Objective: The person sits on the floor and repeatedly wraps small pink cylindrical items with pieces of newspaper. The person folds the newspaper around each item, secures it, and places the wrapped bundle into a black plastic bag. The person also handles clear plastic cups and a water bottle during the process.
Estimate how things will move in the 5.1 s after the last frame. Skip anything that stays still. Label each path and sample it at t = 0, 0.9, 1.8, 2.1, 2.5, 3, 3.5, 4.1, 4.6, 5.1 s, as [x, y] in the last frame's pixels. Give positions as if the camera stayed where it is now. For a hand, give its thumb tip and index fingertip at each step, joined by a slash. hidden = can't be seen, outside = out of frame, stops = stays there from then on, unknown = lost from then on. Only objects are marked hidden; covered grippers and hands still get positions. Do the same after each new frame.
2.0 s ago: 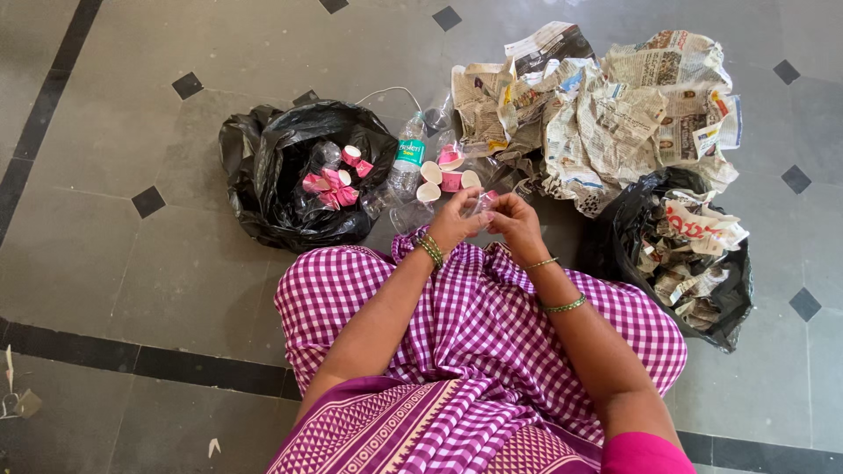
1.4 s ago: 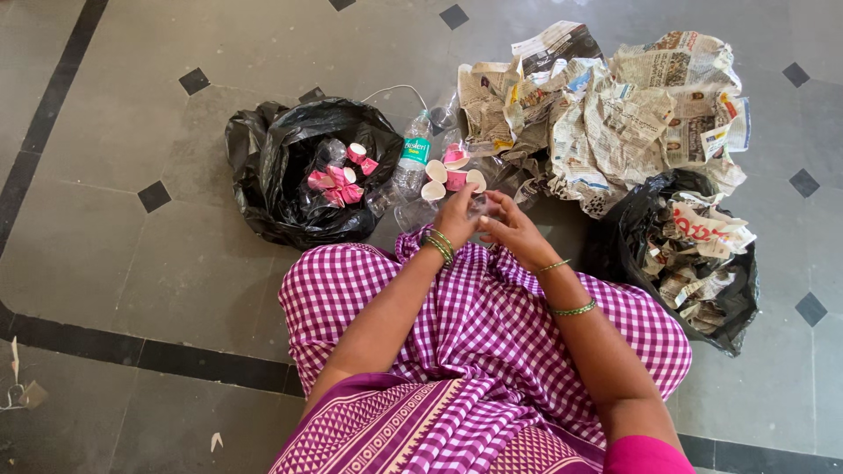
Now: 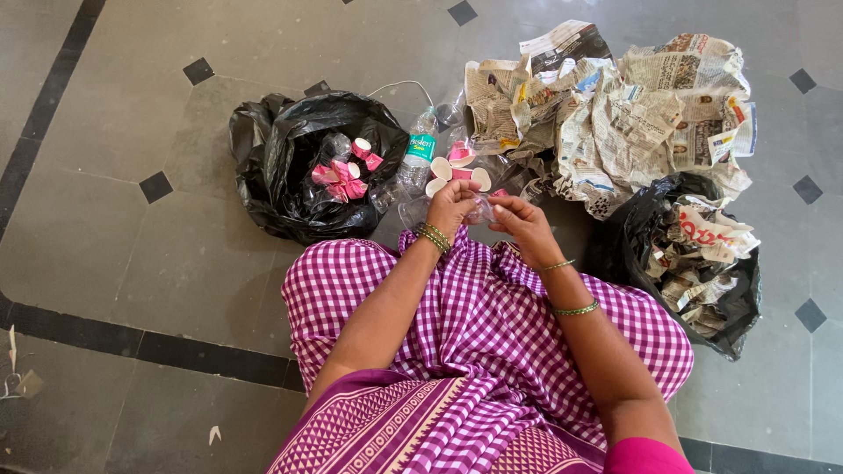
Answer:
clear plastic cup: [479, 209] [488, 206] hidden hidden hidden [338, 173] [310, 194] stops
large wrinkled newspaper sheet: [614, 140] [614, 140] [614, 140] [614, 140] [614, 140] [614, 140] [614, 140] [614, 140] [614, 140] [626, 162]
left hand: [476, 202]/[477, 189] [477, 198]/[480, 182] [489, 210]/[488, 200] [484, 207]/[476, 189] [472, 186]/[471, 165] [455, 168]/[458, 152] [419, 155]/[418, 144] [410, 157]/[411, 150] [424, 185]/[426, 180] [459, 195]/[460, 193]
right hand: [498, 209]/[490, 200] [499, 210]/[495, 191] [473, 224]/[479, 197] [473, 216]/[474, 198] [431, 194]/[421, 184] [352, 169]/[356, 164] [348, 171]/[355, 156] [434, 183]/[432, 166] [517, 191]/[529, 179] [503, 213]/[502, 198]

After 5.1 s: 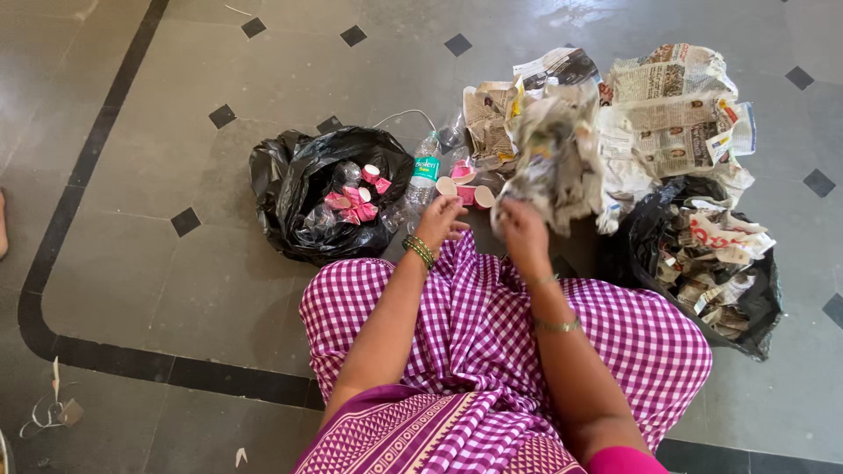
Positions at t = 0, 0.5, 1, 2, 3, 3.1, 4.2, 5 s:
newspaper sheet with green and yellow ad: [556, 155] [486, 180] [514, 169] [467, 178] [505, 205] [497, 215] [454, 190] [504, 204]
large wrinkled newspaper sheet: [615, 158] [625, 176] stops
left hand: [460, 202]/[462, 200] [460, 214]/[460, 185] [451, 208]/[450, 176] [476, 211]/[466, 191] [458, 202]/[454, 188] [469, 206]/[467, 192] [461, 208]/[452, 180] [489, 216]/[483, 200]
right hand: [504, 217]/[502, 202] [495, 235]/[497, 227] [534, 214]/[573, 192] [479, 246]/[474, 222] [535, 215]/[544, 211] [524, 219]/[530, 211] [460, 264]/[466, 221] [494, 232]/[521, 201]

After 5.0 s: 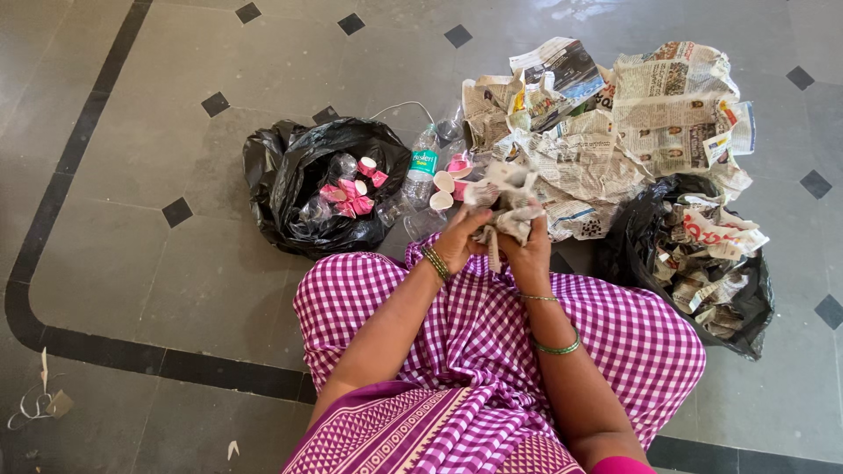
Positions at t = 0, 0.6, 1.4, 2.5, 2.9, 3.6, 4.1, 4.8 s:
newspaper sheet with green and yellow ad: [504, 204] [481, 224] [490, 229] [482, 218] [482, 232] [498, 225] [519, 228] [771, 240]
left hand: [490, 217]/[485, 201] [492, 226]/[489, 196] [492, 220]/[494, 200] [468, 210]/[467, 191] [489, 221]/[493, 204] [484, 219]/[493, 208] [503, 235]/[509, 214] [533, 222]/[536, 219]
right hand: [495, 232]/[521, 202] [490, 248]/[500, 219] [483, 242]/[504, 211] [468, 254]/[509, 207] [467, 262]/[490, 200] [478, 248]/[500, 204] [508, 239]/[516, 220] [748, 231]/[778, 233]

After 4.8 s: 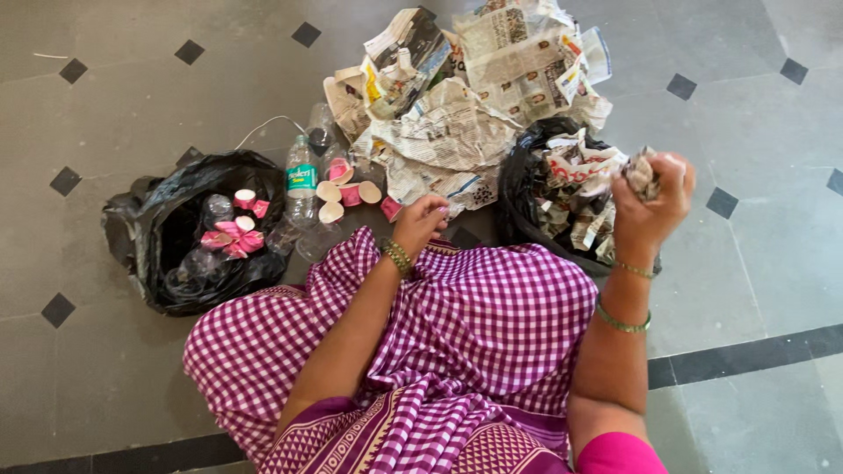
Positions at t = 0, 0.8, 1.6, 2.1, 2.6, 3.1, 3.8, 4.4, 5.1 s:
newspaper sheet with green and yellow ad: [641, 176] [543, 211] hidden hidden hidden hidden hidden hidden hidden
black plastic bag of crumpled newspaper: [569, 198] [588, 205] [585, 202] [603, 207] [619, 197] [609, 211] stops
small crumpled newspaper piece: [428, 180] [428, 180] [428, 180] [428, 180] [428, 180] [428, 180] [451, 183] [398, 193] [370, 214]
left hand: [442, 212]/[444, 207] [504, 193]/[499, 184] [517, 215]/[509, 191] [522, 192]/[518, 165] [530, 191]/[530, 171] [458, 209]/[453, 173] [368, 228]/[362, 213] [387, 238]/[373, 211] [360, 225]/[349, 192]
right hand: [621, 173]/[644, 169] [547, 220]/[543, 204] [610, 184]/[614, 170] [694, 210]/[699, 208] [747, 182]/[755, 178] [701, 173]/[711, 167] [416, 188]/[388, 162] [417, 179]/[416, 176] [384, 239]/[390, 224]

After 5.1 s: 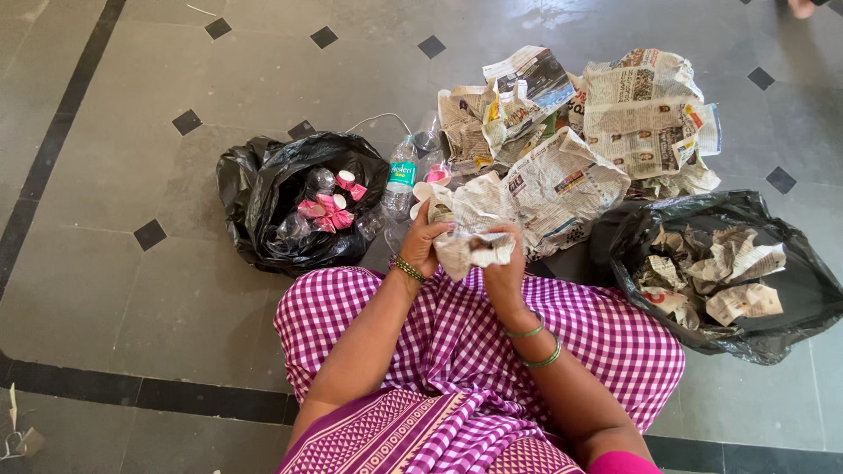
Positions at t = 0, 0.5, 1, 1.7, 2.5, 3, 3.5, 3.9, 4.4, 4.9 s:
small crumpled newspaper piece: [469, 219] [478, 251] [467, 215] [456, 229] [461, 246] [447, 245] [477, 233] [460, 246] [453, 231] [475, 236]
left hand: [452, 227]/[445, 193] [490, 270]/[494, 229] [452, 231]/[446, 203] [455, 231]/[451, 211] [468, 238]/[469, 225] [449, 231]/[451, 215] [450, 213]/[466, 201] [454, 226]/[477, 204] [457, 224]/[454, 200] [455, 215]/[478, 201]
right hand: [475, 245]/[485, 233] [480, 261]/[485, 246] [500, 233]/[512, 212] [474, 244]/[471, 221] [469, 247]/[487, 213] [445, 282]/[441, 234] [485, 242]/[487, 216] [476, 243]/[474, 221] [466, 247]/[488, 208] [461, 254]/[476, 214]

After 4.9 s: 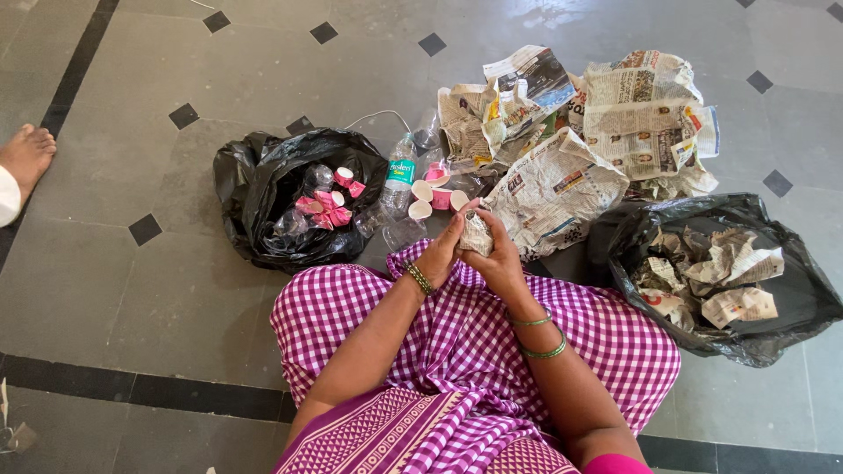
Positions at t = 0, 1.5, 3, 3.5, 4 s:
left hand: [455, 213]/[478, 200] [480, 256]/[467, 199] [474, 236]/[472, 208] [446, 209]/[482, 215] [459, 220]/[459, 200]
right hand: [460, 252]/[475, 212] [458, 266]/[464, 223] [466, 245]/[475, 216] [478, 242]/[484, 219] [471, 247]/[481, 209]

